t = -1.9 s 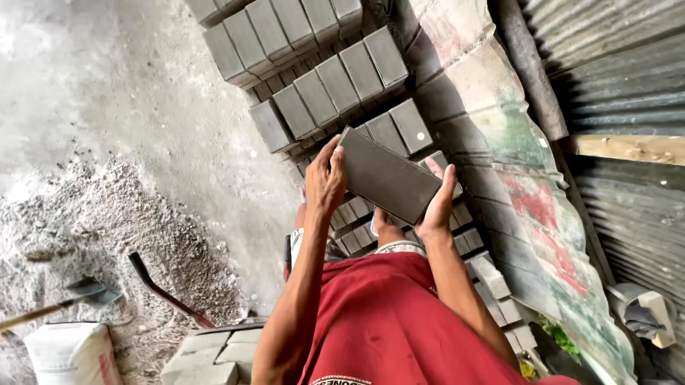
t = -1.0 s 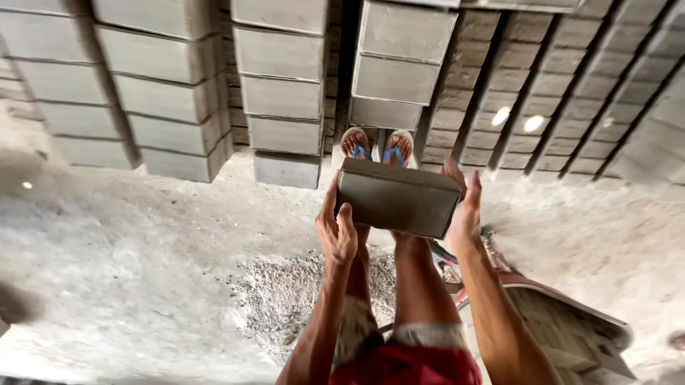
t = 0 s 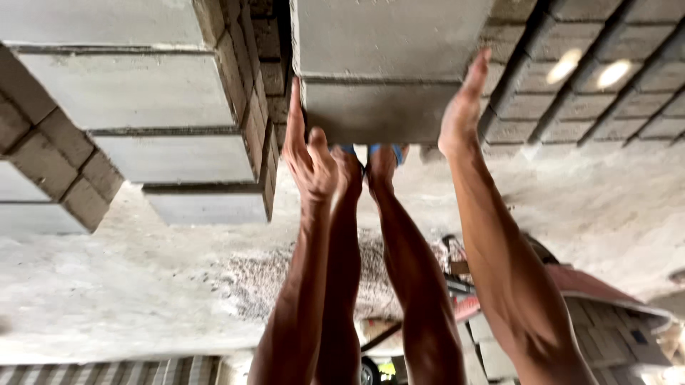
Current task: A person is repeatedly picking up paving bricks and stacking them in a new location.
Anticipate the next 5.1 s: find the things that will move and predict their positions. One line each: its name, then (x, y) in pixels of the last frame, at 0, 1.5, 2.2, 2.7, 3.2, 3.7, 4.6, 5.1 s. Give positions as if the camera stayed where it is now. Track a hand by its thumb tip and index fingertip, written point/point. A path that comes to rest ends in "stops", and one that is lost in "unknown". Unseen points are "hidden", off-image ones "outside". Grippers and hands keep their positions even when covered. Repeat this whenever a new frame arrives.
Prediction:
gray paving brick: (377, 111) (419, 114) stops

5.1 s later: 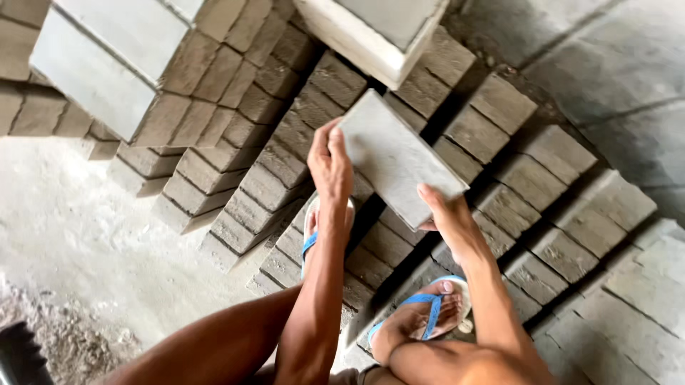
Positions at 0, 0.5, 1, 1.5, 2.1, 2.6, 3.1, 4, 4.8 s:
gray paving brick: (398, 158) (342, 90) (347, 83) (355, 81) stops
gray paving brick: outside outside outside outside outside outside outside outside (484, 191)
left hand: (339, 130)/(346, 119) (283, 79)/(288, 68) (297, 73)/(297, 63) (555, 186)/(569, 172) outside outside outside outside (422, 169)/(426, 150)
right hand: (423, 183)/(443, 185) (359, 97)/(376, 158) (371, 95)/(383, 142) (572, 199)/(538, 200) outside outside outside outside (641, 228)/(593, 170)

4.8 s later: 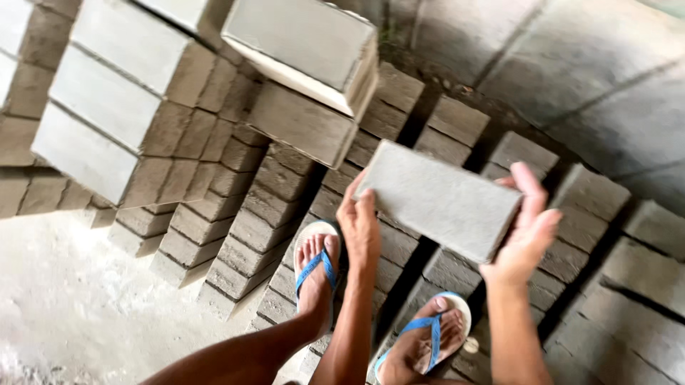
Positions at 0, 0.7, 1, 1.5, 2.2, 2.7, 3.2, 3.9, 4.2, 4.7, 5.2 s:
gray paving brick: (441, 201) (309, 126) (293, 122) (289, 106) (289, 106) (289, 106) (289, 106) hidden hidden hidden hidden
gray paving brick: outside outside outside outside outside outside (601, 237) (313, 127) (291, 114) (261, 100) (261, 100)
left hand: (370, 189)/(374, 171) (230, 113)/(227, 92) (220, 109)/(227, 106) (444, 201)/(453, 166) outside (671, 262)/(674, 247) (510, 176)/(499, 183) (222, 121)/(243, 104) (205, 105)/(226, 85) (200, 132)/(193, 102) (549, 222)/(584, 182)
right hand: (557, 212)/(519, 167) (346, 121)/(365, 81) (330, 118)/(360, 80) (543, 214)/(578, 185) outside outside (604, 281)/outside (394, 127)/(378, 87) (351, 105)/(359, 69) (373, 102)/(388, 68) (619, 277)/(655, 251)

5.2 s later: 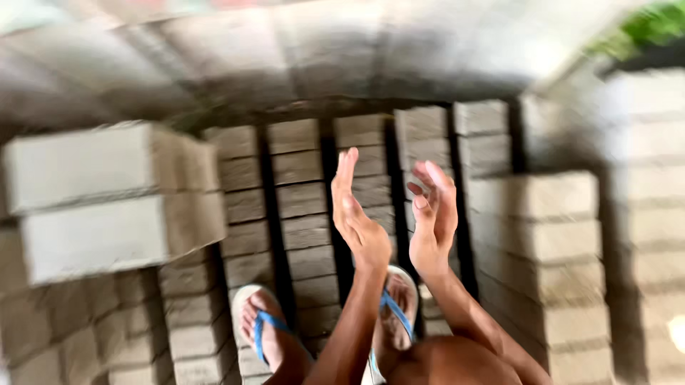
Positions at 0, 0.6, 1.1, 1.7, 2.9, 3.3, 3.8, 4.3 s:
gray paving brick: (541, 195) (541, 195) (543, 192) (508, 185) (269, 154) (276, 158) (275, 158) (263, 154)
left hand: (338, 198)/(346, 154) (557, 184)/(571, 172) (496, 175)/(501, 155) (408, 180)/(415, 174) (220, 177)/(212, 163) (232, 185)/(224, 172) (222, 180)/(221, 167) (380, 184)/(381, 150)
right hand: (421, 195)/(432, 162) (570, 240)/(601, 224) (508, 193)/(577, 166) (486, 208)/(526, 157) (313, 120)/(296, 123) (309, 120)/(296, 127) (304, 123)/(295, 125) (444, 173)/(435, 158)

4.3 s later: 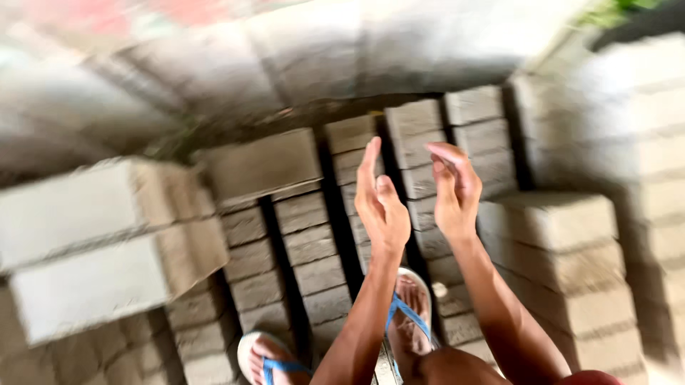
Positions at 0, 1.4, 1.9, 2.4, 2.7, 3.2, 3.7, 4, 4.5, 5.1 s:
gray paving brick: (551, 219) (508, 192) (342, 170) (246, 160) stops
gray paving brick: (567, 265) (567, 265) (567, 265) (567, 265) (567, 265) (567, 265) (567, 265) (567, 265) (567, 265) (537, 245)
left hand: (374, 180)/(371, 144) (439, 166)/(436, 160) (242, 197)/(259, 176) (177, 202)/(169, 172) (184, 202)/(175, 173) (244, 255)/(237, 233) (282, 224)/(285, 199) (397, 200)/(402, 176) (543, 219)/(556, 195) (528, 222)/(531, 204)
right hand: (439, 159)/(428, 145) (497, 210)/(536, 157) (371, 117)/(364, 141) (289, 123)/(264, 123) (289, 129)/(267, 134) (281, 218)/(279, 208) (354, 183)/(358, 181) (444, 190)/(450, 163) (527, 251)/(588, 223) (515, 259)/(570, 225)

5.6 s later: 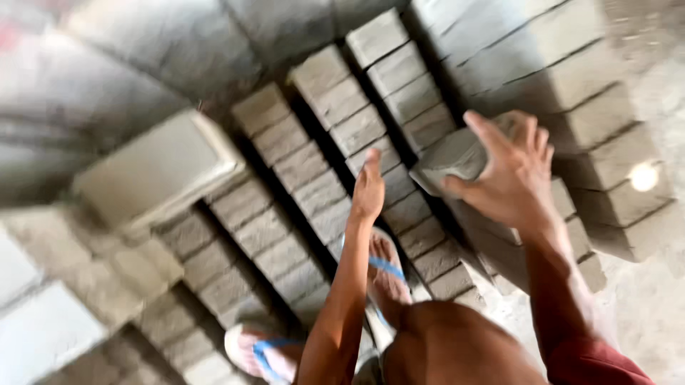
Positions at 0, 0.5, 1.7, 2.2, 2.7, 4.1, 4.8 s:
gray paving brick: (466, 158) (286, 204) (138, 174) stops
gray paving brick: (557, 200) (557, 200) (557, 200) (557, 200) (506, 204) (234, 232) (223, 228)
left hand: (369, 147)/(372, 149) (177, 256)/(201, 218) (99, 277)/(65, 232) (471, 183)/(482, 142) (502, 168)/(501, 153) (178, 271)/(191, 251) (149, 272)/(155, 249)
right hand: (437, 183)/(469, 115) (293, 255)/(266, 155) (235, 107)/(210, 80) (517, 175)/(533, 151) (497, 154)/(504, 152) (269, 176)/(247, 150) (267, 180)/(263, 152)

